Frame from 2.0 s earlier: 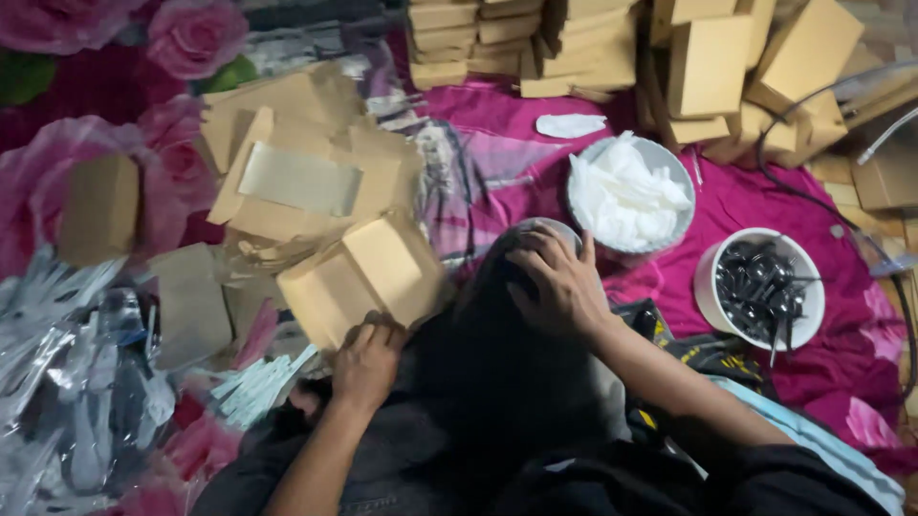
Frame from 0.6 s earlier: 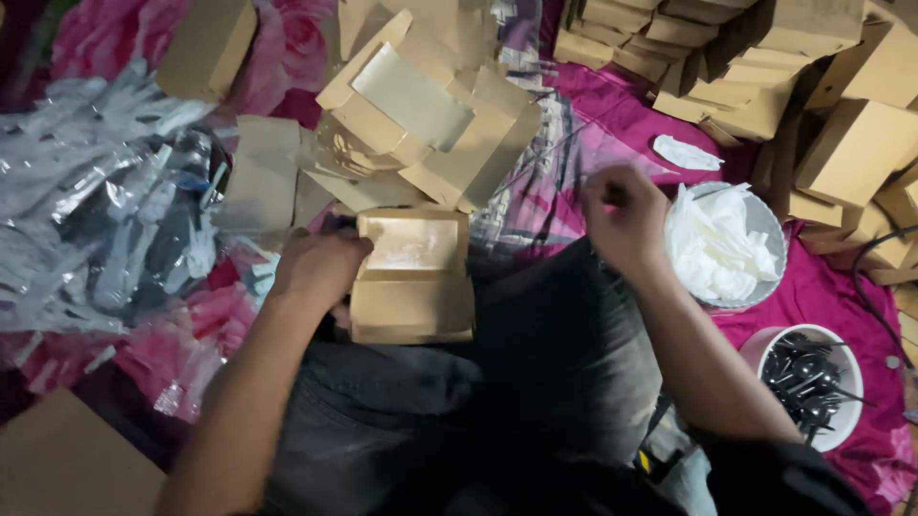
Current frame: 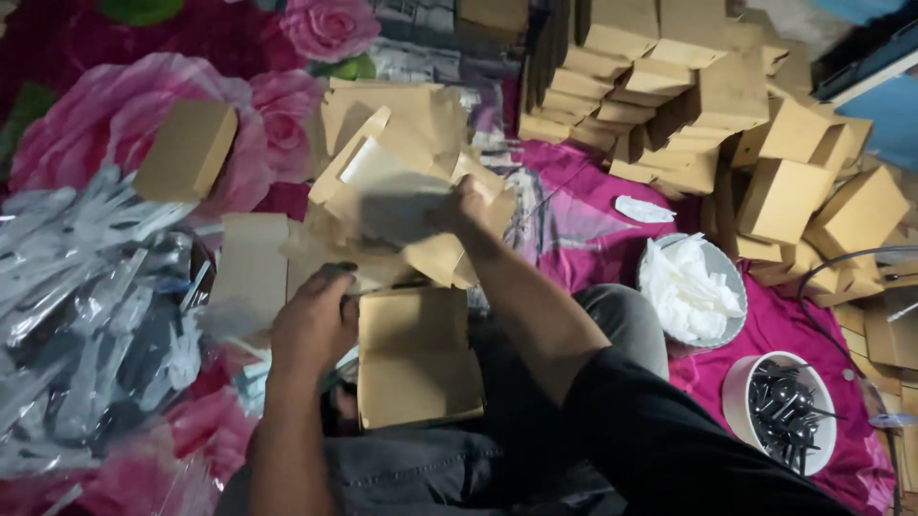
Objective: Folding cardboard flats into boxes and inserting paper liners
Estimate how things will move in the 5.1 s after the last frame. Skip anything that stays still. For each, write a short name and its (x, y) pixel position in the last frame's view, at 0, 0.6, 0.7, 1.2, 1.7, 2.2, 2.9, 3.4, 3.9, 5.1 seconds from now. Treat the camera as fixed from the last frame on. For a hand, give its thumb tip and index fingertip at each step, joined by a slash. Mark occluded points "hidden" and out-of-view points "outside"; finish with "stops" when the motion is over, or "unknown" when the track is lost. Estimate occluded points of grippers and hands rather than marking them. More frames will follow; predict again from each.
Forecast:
glossy paper liner sheet: (396, 195) (397, 158) (400, 186) (410, 292) (429, 304) (434, 303) (421, 307) (411, 321) stops
left hand: (355, 300)/(353, 278) (346, 270)/(317, 251) (342, 264)/(304, 243) (352, 290)/(332, 264) (371, 309)/(357, 304) (380, 311)/(373, 297) (363, 303)/(342, 291) (356, 314)/(341, 303) (375, 321)/(376, 318) (366, 325)/(368, 316)
right hand: (423, 211)/(460, 190) (444, 189)/(464, 194) (454, 207)/(473, 213) (464, 270)/(467, 268) (481, 256)/(481, 269) (483, 251)/(478, 263) (472, 262)/(476, 257) (463, 283)/(465, 279) (460, 306)/(466, 293) (447, 328)/(464, 307)

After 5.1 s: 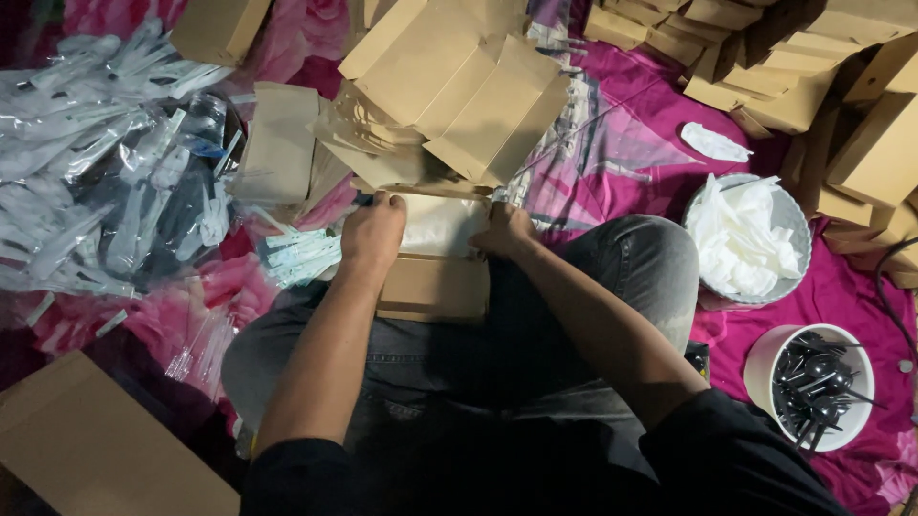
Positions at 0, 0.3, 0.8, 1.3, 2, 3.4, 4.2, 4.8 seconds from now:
open kraft cardboard box: (435, 258) (434, 257) (438, 255) (438, 255) (441, 257) (440, 256) (447, 267) (450, 274)
glossy paper liner sheet: (438, 226) (435, 226) (439, 222) (441, 223) (434, 223) (432, 227) (436, 243) (434, 247)
left hand: (385, 218)/(389, 210) (387, 215)/(390, 209) (390, 199)/(388, 202) (384, 219)/(392, 211) (390, 220)/(403, 220) (397, 240)/(402, 236) (407, 277)/(396, 274) (399, 259)/(403, 234)
right hand: (469, 239)/(490, 221) (462, 224)/(487, 212) (470, 246)/(486, 217) (474, 235)/(496, 211) (459, 263)/(456, 248) (445, 230)/(461, 228) (457, 235)/(460, 227) (505, 206)/(520, 218)

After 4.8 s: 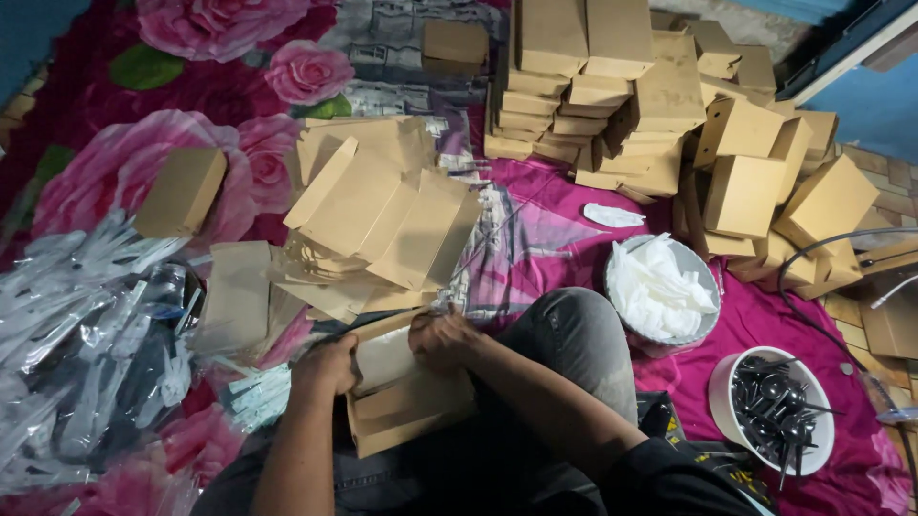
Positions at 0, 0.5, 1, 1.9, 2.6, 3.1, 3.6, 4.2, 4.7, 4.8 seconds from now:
left hand: (352, 377)/(355, 353) (356, 369)/(356, 350) (355, 374)/(358, 348) (356, 377)/(359, 365) (356, 380)/(363, 369) stops
right hand: (448, 305)/(463, 313) (414, 350)/(424, 316) (414, 345)/(426, 334) (416, 354)/(433, 342) (414, 360)/(433, 345) (415, 356)/(431, 344) (409, 355)/(427, 346) (410, 358)/(429, 338) stops

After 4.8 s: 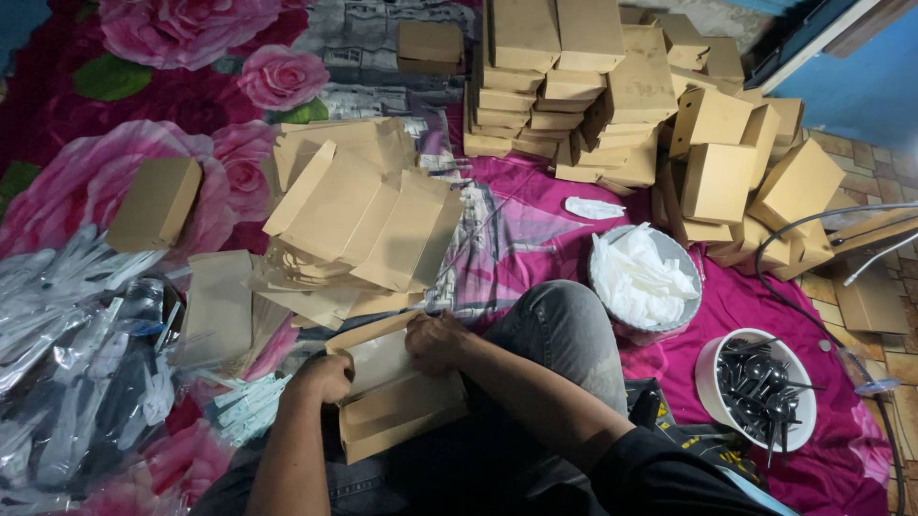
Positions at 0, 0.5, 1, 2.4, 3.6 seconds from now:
left hand: (346, 388)/(351, 381) (346, 386)/(351, 382) (346, 388)/(350, 382) (344, 386)/(353, 380) (300, 379)/(312, 376)
right hand: (400, 367)/(415, 346) (400, 357)/(414, 338) (399, 364)/(416, 344) (406, 366)/(418, 349) (437, 353)/(441, 333)

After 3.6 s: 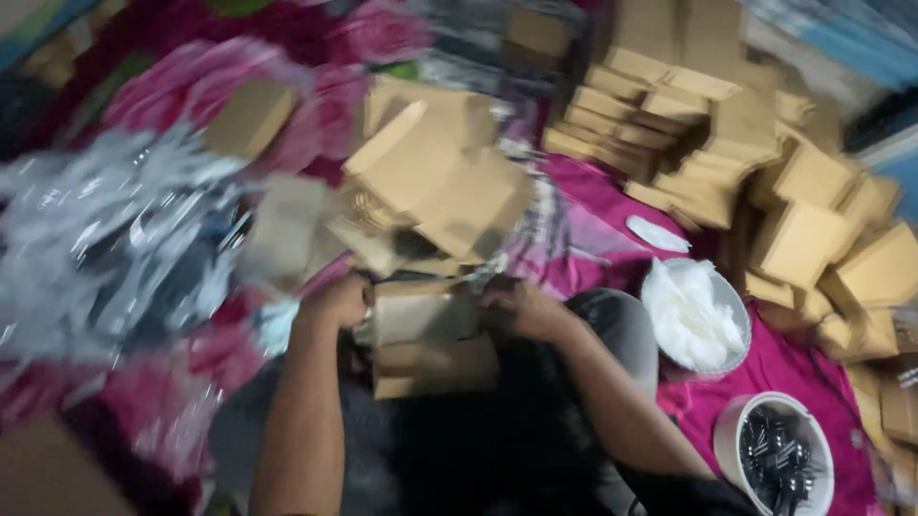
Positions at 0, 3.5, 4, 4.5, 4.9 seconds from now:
white tissue napkin: hidden hidden (683, 308) (763, 294) (543, 439)
right hand: (480, 321)/(488, 303) (738, 321)/(750, 321) (686, 322)/(682, 317) (772, 313)/(785, 311) (600, 434)/(606, 417)

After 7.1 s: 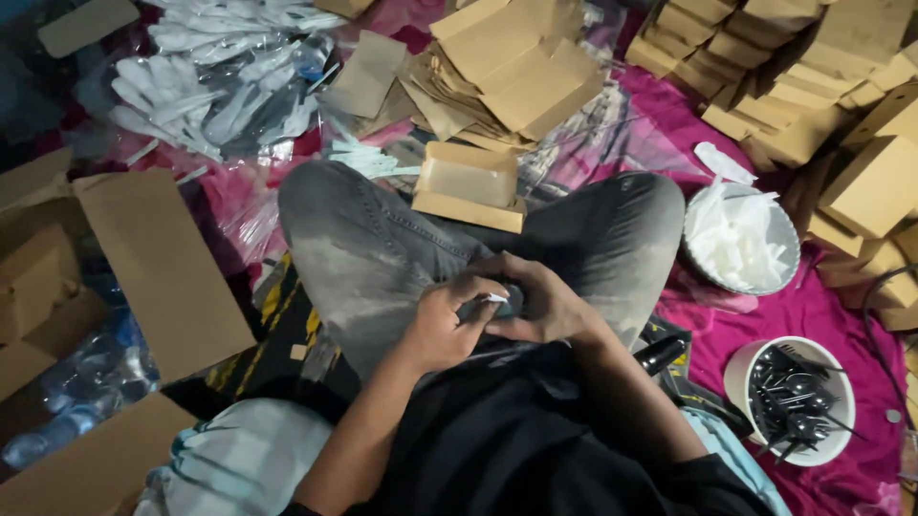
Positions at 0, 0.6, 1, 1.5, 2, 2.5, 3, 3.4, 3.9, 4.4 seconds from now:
white tissue napkin: (498, 300) (440, 264) (503, 309) (474, 271) (508, 309) (487, 281) (521, 249) (676, 274) (648, 283) (638, 283)
left hand: (495, 300)/(510, 290) (435, 259)/(444, 249) (504, 307)/(517, 299) (452, 274)/(458, 265) (512, 309)/(518, 303) (435, 262)/(435, 257) (560, 308)/(570, 305) (683, 239)/(694, 216) (632, 238)/(634, 224) (595, 265)/(606, 237)
right hand: (487, 331)/(472, 265) (534, 282)/(533, 251) (495, 313)/(483, 277) (558, 286)/(556, 243) (502, 309)/(491, 271) (557, 285)/(537, 259) (549, 328)/(536, 259) (680, 320)/(682, 307) (663, 325)/(678, 305) (678, 321)/(695, 321)

